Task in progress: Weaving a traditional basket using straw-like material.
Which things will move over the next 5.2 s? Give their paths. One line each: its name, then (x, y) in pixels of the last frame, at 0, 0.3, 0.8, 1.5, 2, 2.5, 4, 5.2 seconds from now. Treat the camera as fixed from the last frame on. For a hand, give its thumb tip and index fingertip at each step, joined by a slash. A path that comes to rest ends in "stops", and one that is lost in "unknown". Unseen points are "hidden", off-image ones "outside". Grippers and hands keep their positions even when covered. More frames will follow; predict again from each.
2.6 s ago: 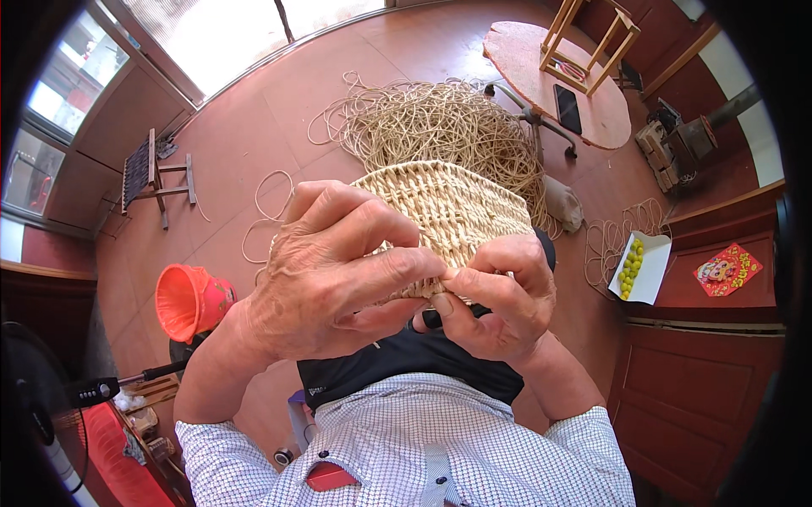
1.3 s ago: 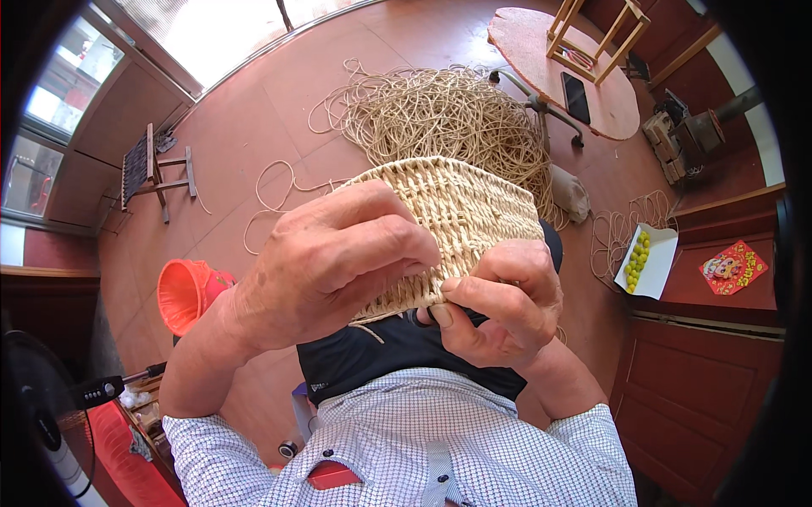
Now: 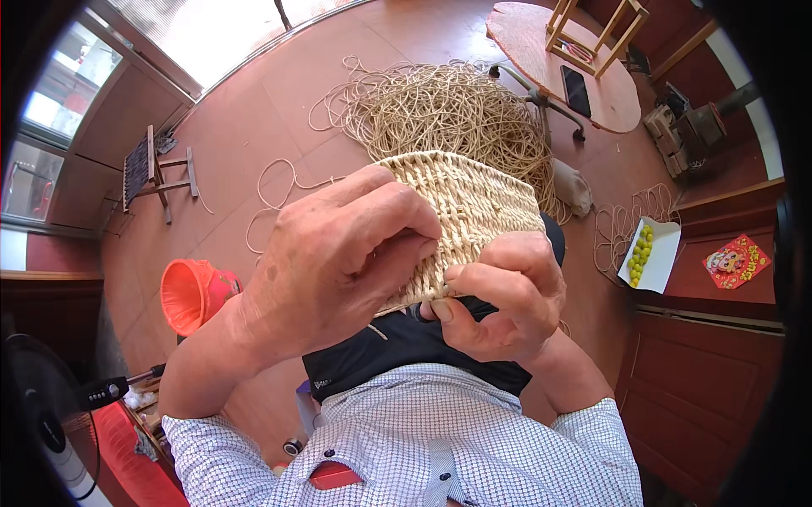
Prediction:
partly woven straw basket: (454, 222) (453, 221) (454, 218) (445, 217) (461, 222) (438, 218) (404, 184) (415, 176)
long straw weaving strand: (378, 332) (379, 332) (378, 327) (377, 320) (374, 160) (368, 137) hidden hidden
left hand: (409, 241)/(424, 229) (408, 251)/(423, 234) (409, 303)/(430, 271) (416, 312)/(432, 272) (399, 311)/(426, 279) (397, 263)/(416, 244) (381, 237)/(405, 201) (427, 193)/(418, 191)
right hand: (437, 292)/(450, 279) (441, 291)/(447, 278) (439, 293)/(445, 283) (439, 285)/(444, 282) (439, 296)/(452, 291) (443, 291)/(444, 282) (439, 180)/(437, 165) (435, 138)/(435, 131)

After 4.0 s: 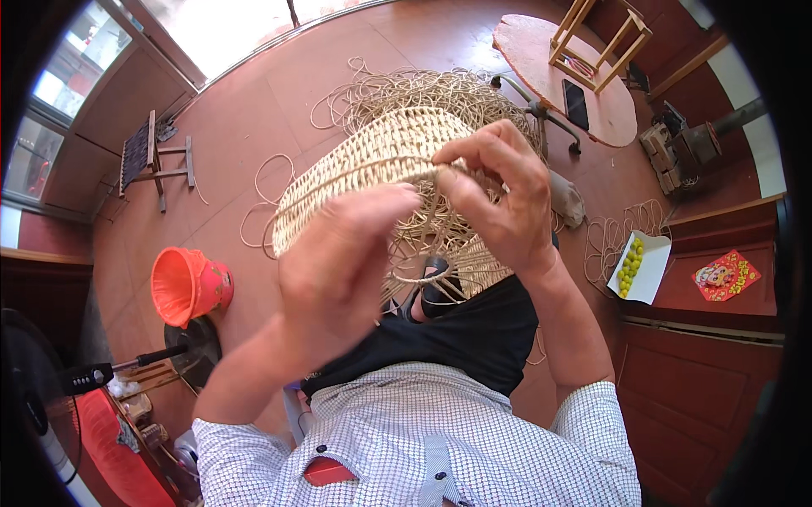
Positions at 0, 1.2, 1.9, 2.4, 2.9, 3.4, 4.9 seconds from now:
partly woven straw basket: (412, 177) (421, 172) (429, 183) (430, 177) (425, 196) (429, 202) (431, 203)
left hand: (389, 226)/(417, 190) (432, 189)/(424, 186) (417, 188)/(423, 170) (391, 216)/(409, 192) (380, 230)/(401, 212) (388, 239)/(403, 215) (414, 254)/(422, 273)
right hand: (446, 175)/(446, 161) (443, 137)/(444, 130) (440, 120)/(444, 114) (452, 215)/(457, 204) (413, 281)/(406, 231) (392, 269)/(390, 229) (562, 440)/(559, 441)

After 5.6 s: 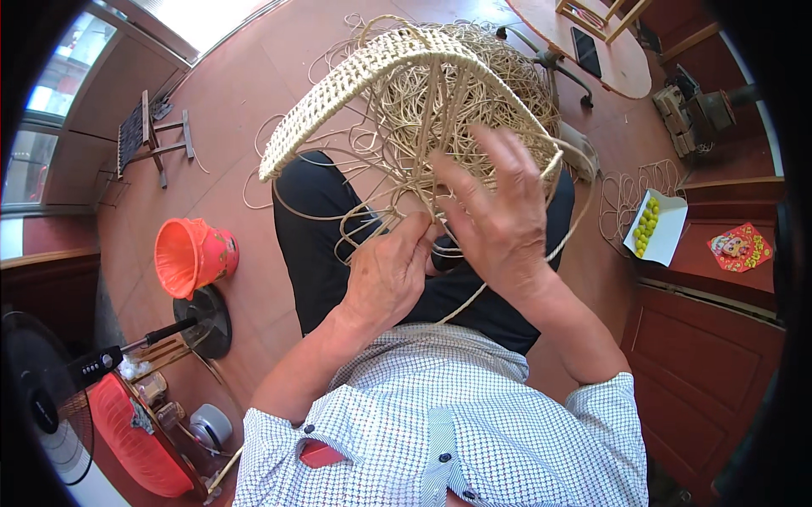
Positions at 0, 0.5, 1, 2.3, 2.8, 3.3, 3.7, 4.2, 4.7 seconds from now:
partly woven straw basket: (425, 139) (419, 141) (410, 133) (419, 125) (420, 126) (415, 130) (412, 122) (424, 123) (420, 125)
long straw weaving strand: (476, 294) (461, 295) (455, 297) (252, 245) (355, 201) (335, 226) (247, 269) (320, 172) (300, 193)
left hand: (430, 232)/(432, 233) (436, 239)/(434, 237) (439, 236)/(439, 232) (210, 362)/(203, 357) (371, 228)/(365, 213) (340, 249)/(337, 243) (214, 341)/(212, 345) (315, 227)/(309, 204) (381, 171)/(373, 165)
right hand: (464, 195)/(449, 160) (477, 202)/(451, 162) (454, 200)/(427, 165) (398, 116)/(407, 112) (409, 117)/(416, 113) stops

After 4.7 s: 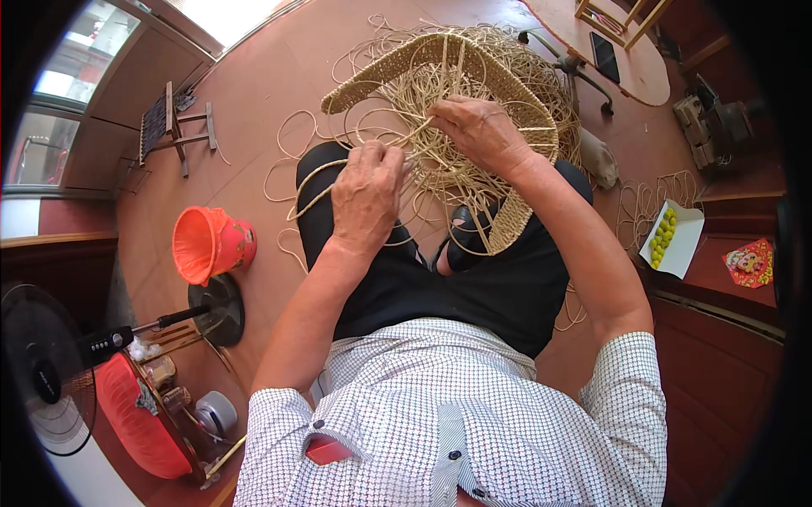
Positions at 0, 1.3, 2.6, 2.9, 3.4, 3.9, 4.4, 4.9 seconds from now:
long straw weaving strand: (324, 184) (415, 143) hidden hidden (368, 134) (366, 133) (434, 156) (427, 174)
left hand: (404, 167)/(397, 160) (406, 150)/(407, 135) (442, 49)/(416, 45) (398, 104)/(391, 85) (442, 150)/(425, 113) (439, 161)/(423, 161) (436, 167)/(427, 167) (424, 188)/(421, 201)
right hand: (433, 119)/(434, 112) (436, 146)/(439, 134) (440, 149)/(436, 141) (446, 148)/(439, 138) (455, 151)/(434, 135) (455, 152)/(438, 136) (448, 146)/(438, 136) (451, 145)/(441, 136)

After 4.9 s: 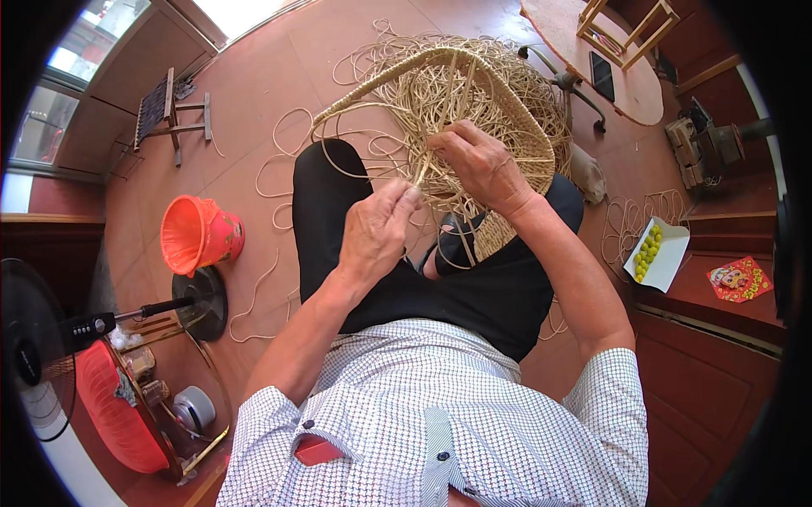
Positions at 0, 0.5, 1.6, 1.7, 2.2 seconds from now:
long straw weaving strand: (419, 177) (397, 184) (352, 142) (343, 142) (272, 249)
left hand: (415, 191)/(411, 204) (377, 201)/(381, 224) (289, 224)/(281, 207) (370, 214)/(363, 200) (169, 323)/(161, 319)
right hand: (443, 151)/(434, 142) (428, 159)/(433, 144) (423, 150)/(430, 146) (420, 147)/(425, 142) (417, 146)/(427, 143)

